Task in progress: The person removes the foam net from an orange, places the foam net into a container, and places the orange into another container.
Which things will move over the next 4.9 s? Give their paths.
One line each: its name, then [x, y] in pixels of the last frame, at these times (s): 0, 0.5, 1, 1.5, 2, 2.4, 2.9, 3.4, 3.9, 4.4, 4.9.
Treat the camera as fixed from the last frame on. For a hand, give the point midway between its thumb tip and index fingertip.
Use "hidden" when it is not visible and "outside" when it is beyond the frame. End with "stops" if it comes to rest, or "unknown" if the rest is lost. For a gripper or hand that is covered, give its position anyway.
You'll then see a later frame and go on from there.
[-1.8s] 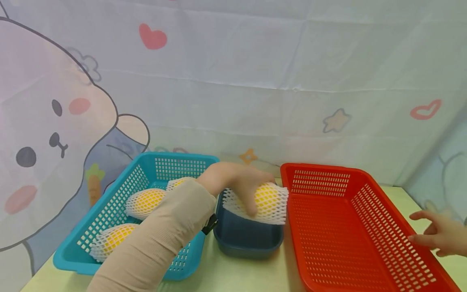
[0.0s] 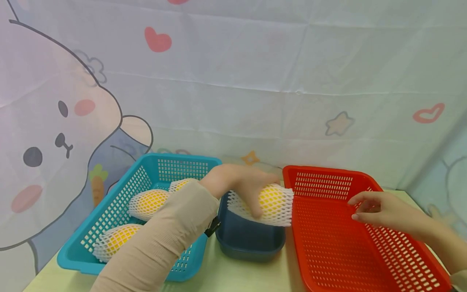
yellow-orange fruit: [264, 200] [266, 200] [265, 200] [266, 200] [267, 200] [269, 199] [271, 197] [274, 195] [275, 193] stops
white foam net: [261, 204] [263, 204] [262, 203] [263, 203] [265, 203] [266, 202] [268, 200] [270, 197] [272, 197] stops
left hand: [266, 199] [267, 199] [267, 199] [269, 200] [269, 199] [270, 199] [272, 197] [273, 194] [274, 192] stops
right hand: [342, 207] [329, 205] [311, 203] [299, 202] [293, 199] [288, 197] [284, 194] [281, 189] [281, 187] [276, 188] unknown

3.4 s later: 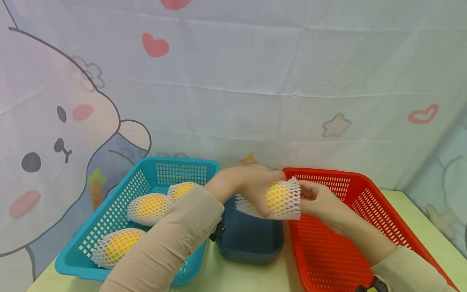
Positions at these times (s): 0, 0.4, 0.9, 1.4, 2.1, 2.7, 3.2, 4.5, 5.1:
yellow-orange fruit: [274, 197] [276, 195] [278, 195] [279, 194] [281, 195] [285, 196] [289, 196] [308, 188] [310, 190]
white foam net: [271, 200] [272, 199] [274, 198] [275, 198] [276, 197] [274, 196] [270, 193] [255, 190] [255, 200]
left hand: [273, 196] [275, 194] [277, 193] [278, 194] [276, 194] [273, 190] [268, 184] [255, 184] [253, 193]

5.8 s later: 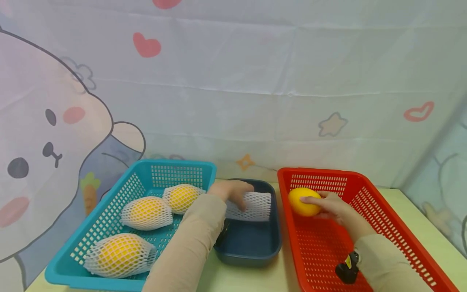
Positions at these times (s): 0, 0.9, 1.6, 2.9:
white foam net: [247, 206] [245, 207] [246, 208] [245, 224]
right hand: [299, 194] [298, 204] [305, 195] unknown

